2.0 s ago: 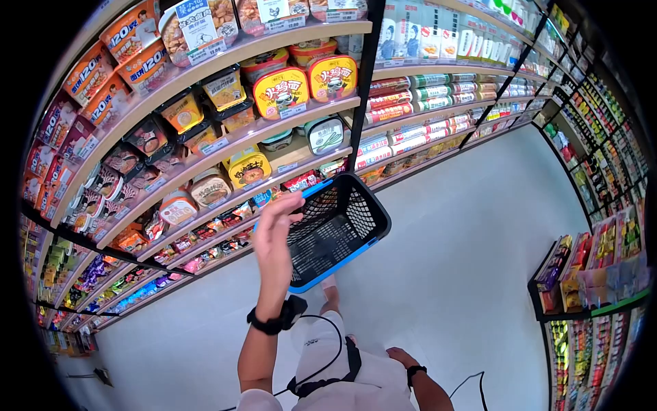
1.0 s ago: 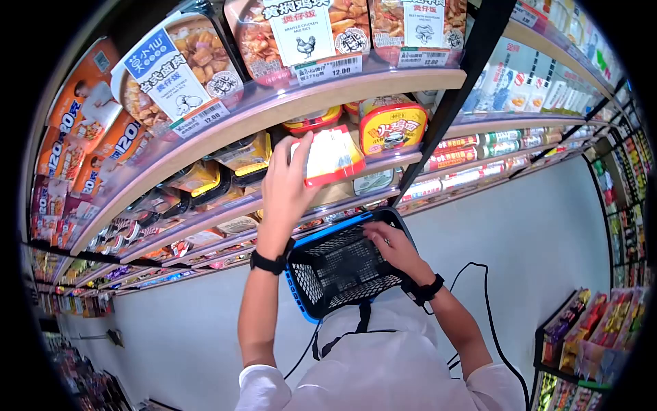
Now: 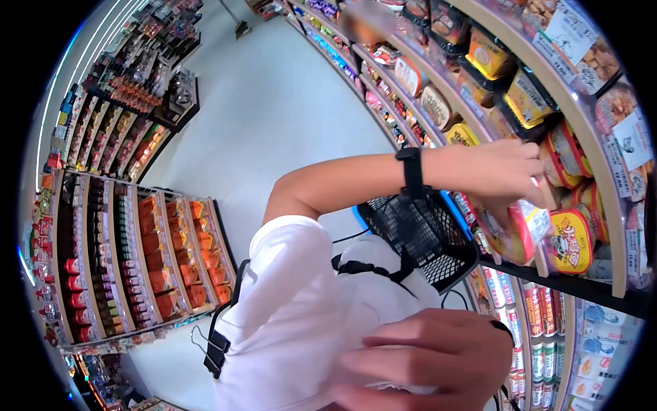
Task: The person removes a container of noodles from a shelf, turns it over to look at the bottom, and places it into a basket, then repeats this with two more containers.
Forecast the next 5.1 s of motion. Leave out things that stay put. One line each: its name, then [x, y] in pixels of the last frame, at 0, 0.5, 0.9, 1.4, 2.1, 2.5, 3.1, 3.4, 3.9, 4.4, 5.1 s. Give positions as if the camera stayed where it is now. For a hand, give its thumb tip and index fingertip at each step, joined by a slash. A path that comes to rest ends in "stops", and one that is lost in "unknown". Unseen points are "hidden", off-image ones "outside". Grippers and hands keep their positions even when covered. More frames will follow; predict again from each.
yellow noodle container with red rim: [516, 228] [512, 190] [512, 177] [501, 172] [511, 204] [520, 205] [527, 191] [534, 190] [532, 197] [539, 226] [514, 238]
left hand: [504, 230]/[541, 210] [474, 193]/[514, 174] [466, 191]/[508, 153] [450, 181]/[501, 153] [453, 201]/[512, 186] [459, 199]/[519, 179] [537, 138]/[543, 125] [529, 88]/[516, 47] [492, 150]/[504, 139] [509, 198]/[515, 165] [469, 249]/[457, 149]
right hand: [372, 397]/[358, 379] outside outside outside outside outside [546, 295]/[603, 251] [584, 247]/[594, 215] [583, 249]/[595, 217] [582, 277]/[594, 243] [533, 256]/[545, 235]

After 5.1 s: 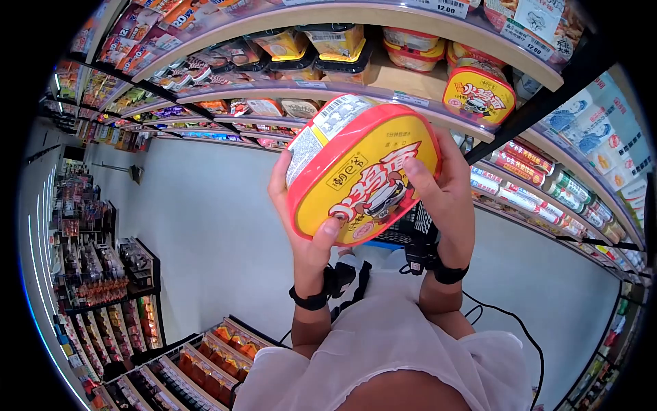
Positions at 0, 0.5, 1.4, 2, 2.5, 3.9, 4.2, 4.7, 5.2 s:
yellow noodle container with red rim: [361, 172] [223, 223] [183, 233] [202, 232] [201, 244] [204, 270] [181, 265] [193, 270] [193, 269]
left hand: [333, 217]/[281, 155] [207, 224]/[192, 189] [190, 268]/[169, 217] [186, 254]/[160, 220] [200, 279]/[165, 233] [215, 276]/[173, 228] [205, 277]/[151, 233] [208, 281]/[141, 247] [208, 266]/[153, 231]
right hand: [406, 160]/[409, 130] [239, 231]/[243, 175] [199, 245]/[213, 187] [187, 361]/[162, 329] [183, 365]/[165, 344] [204, 297]/[213, 233] [204, 317]/[195, 240] [213, 279]/[218, 224] [205, 302]/[210, 232]

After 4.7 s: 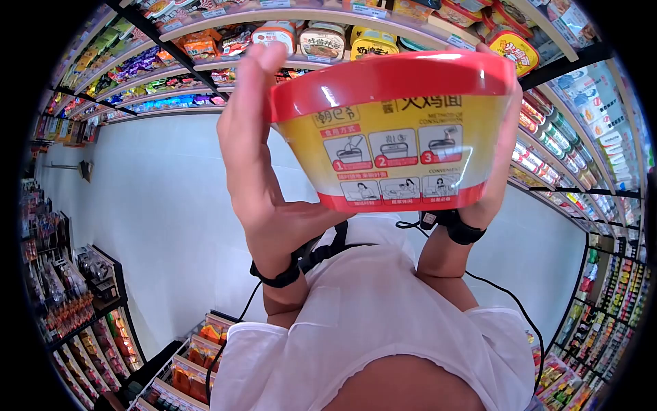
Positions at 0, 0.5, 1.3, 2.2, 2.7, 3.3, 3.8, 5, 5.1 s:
yellow noodle container with red rim: [390, 134] [388, 131] [403, 126] [402, 131] [384, 125] [377, 121] [378, 125] [380, 76] [381, 77]
left hand: [379, 174]/[228, 60] [354, 155]/[242, 61] [357, 183]/[231, 74] [352, 172]/[242, 84] [352, 175]/[237, 85] [344, 175]/[230, 87] [350, 174]/[235, 80] [372, 169]/[287, 101] [371, 175]/[284, 106]
right hand: [441, 147]/[490, 53] [441, 193]/[516, 52] [472, 142]/[466, 119] [463, 145]/[463, 119] [459, 144]/[461, 117] [456, 144]/[460, 116] [458, 147]/[465, 115] [463, 129]/[469, 59] [464, 133]/[471, 57]

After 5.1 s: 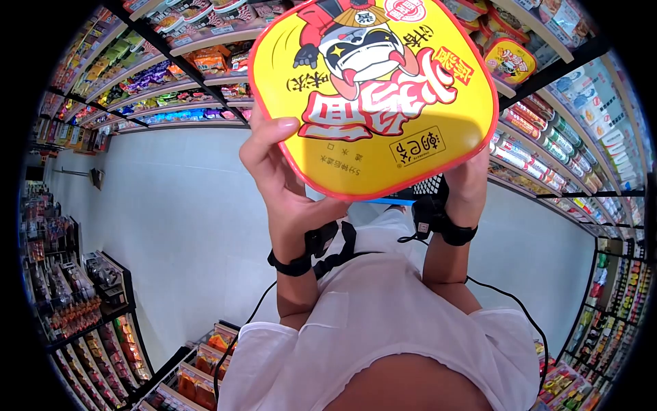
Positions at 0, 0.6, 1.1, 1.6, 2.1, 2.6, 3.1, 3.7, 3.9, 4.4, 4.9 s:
yellow noodle container with red rim: [373, 95] [377, 113] [377, 137] [357, 81] [382, 88] [321, 92] [326, 104] [386, 82] [374, 129] [348, 156] [354, 158]
left hand: [369, 184]/[288, 124] [371, 164]/[305, 87] [368, 186]/[265, 95] [379, 188]/[274, 86] [298, 196]/[240, 94] [289, 158]/[246, 110] [296, 171]/[253, 118] [348, 140]/[309, 111] [353, 153]/[343, 139] [356, 173]/[352, 168] [364, 179]/[365, 172]
right hand: [451, 142]/[458, 69] [466, 161]/[462, 93] [474, 154]/[460, 81] [441, 121]/[444, 66] [459, 99]/[443, 60] [434, 118]/[420, 39] [425, 136]/[418, 52] [441, 100]/[427, 68] [408, 122]/[400, 120] [359, 161]/[356, 155] [346, 178]/[347, 176]

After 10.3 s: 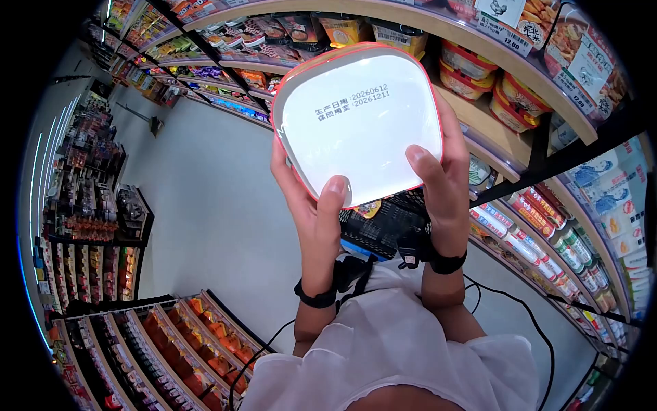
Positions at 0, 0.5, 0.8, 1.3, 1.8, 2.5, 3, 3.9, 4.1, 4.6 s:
yellow noodle container with red rim: [357, 125] [346, 130] [309, 128] [239, 142] [290, 197] [367, 202] stops
left hand: [337, 174]/[283, 137] [326, 175]/[274, 141] [292, 169]/[251, 139] [227, 162]/[233, 138] [286, 216]/[290, 183] [353, 209]/[351, 209] [347, 192]/[353, 189] [317, 146]/[329, 142] [333, 155]/[343, 152] [444, 111]/[455, 102]
right hand: [412, 147]/[421, 88] [396, 144]/[406, 85] [348, 133]/[361, 85] [261, 149]/[280, 103] [334, 178]/[338, 196] [370, 206]/[376, 207] [382, 175]/[382, 174] [523, 73]/[526, 73] [531, 80]/[536, 79] [549, 109]/[556, 108]

